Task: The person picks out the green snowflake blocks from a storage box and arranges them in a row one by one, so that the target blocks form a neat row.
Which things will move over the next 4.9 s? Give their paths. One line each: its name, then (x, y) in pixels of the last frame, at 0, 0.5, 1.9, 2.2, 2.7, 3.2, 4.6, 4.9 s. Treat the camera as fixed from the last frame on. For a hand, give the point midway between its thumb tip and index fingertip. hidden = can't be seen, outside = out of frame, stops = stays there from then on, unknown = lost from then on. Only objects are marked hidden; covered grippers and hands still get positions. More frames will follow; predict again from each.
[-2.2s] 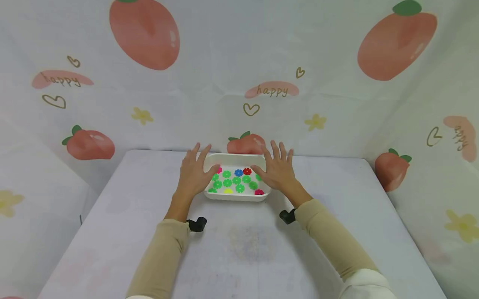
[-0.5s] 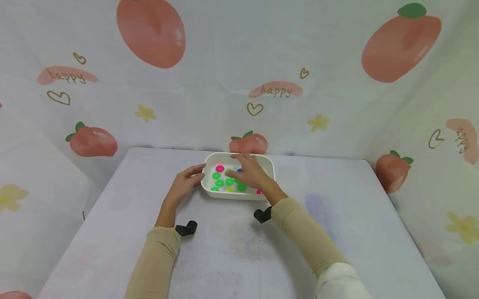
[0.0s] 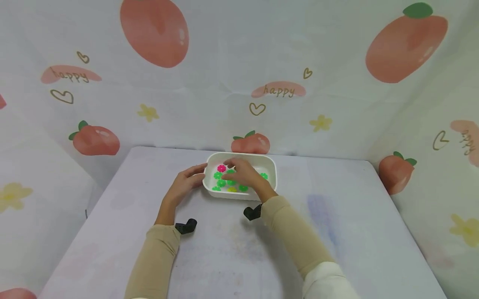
green snowflake block: (222, 183) (222, 183) (223, 182) (226, 176) (231, 169) (242, 168) (284, 168) (285, 172)
right hand: (220, 171) (217, 180) (221, 178) (223, 175) (228, 170) (241, 168) (285, 166) (287, 170)

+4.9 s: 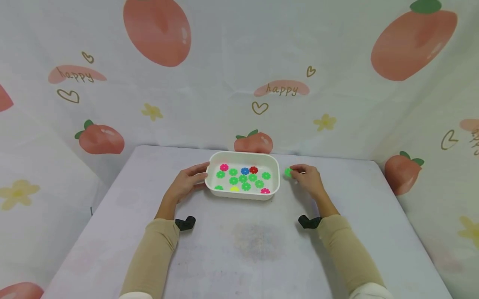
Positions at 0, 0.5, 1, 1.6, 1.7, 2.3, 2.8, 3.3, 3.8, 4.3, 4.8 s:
right hand: (290, 170) (286, 174) (288, 168) (282, 157) (279, 157) (261, 157) (244, 163) (230, 164) (220, 168) (217, 172) (215, 174)

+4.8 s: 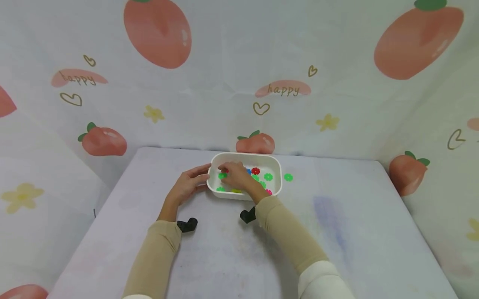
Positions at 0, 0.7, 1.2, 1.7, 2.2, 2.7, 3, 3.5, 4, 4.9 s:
green snowflake block: (222, 176) (222, 177) (223, 180) (223, 179) (225, 173) (233, 168) (240, 164) (256, 162) (270, 164) (296, 171)
right hand: (217, 175) (217, 176) (218, 179) (219, 181) (220, 174) (227, 167) (237, 162) (253, 160) (267, 161) (295, 169)

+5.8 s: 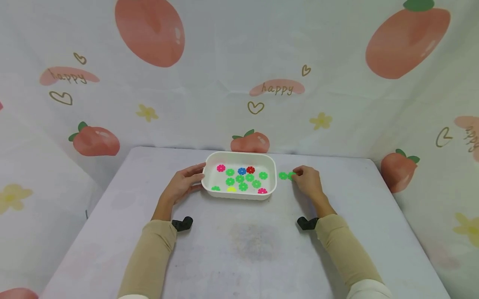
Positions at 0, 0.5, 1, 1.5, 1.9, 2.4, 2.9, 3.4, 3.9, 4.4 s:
right hand: (292, 174) (291, 170) (287, 159) (275, 159) (264, 160) (247, 163) (232, 166) (221, 167) (213, 173) (210, 182)

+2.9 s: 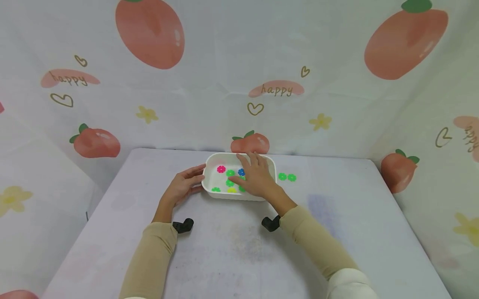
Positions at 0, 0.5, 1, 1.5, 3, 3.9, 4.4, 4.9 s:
green snowflake block: (216, 190) (216, 190) (216, 190) hidden (219, 171) (235, 160) (251, 158) (265, 160)
right hand: (232, 167) (222, 168) (213, 174) (210, 183) (217, 172) (233, 158) (251, 156) (266, 158)

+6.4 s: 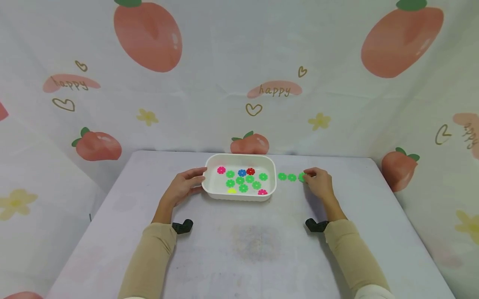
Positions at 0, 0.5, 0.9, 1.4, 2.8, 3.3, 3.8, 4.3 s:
right hand: (304, 174) (304, 175) (301, 169) (291, 164) (246, 170) (233, 170) (224, 171) (223, 175)

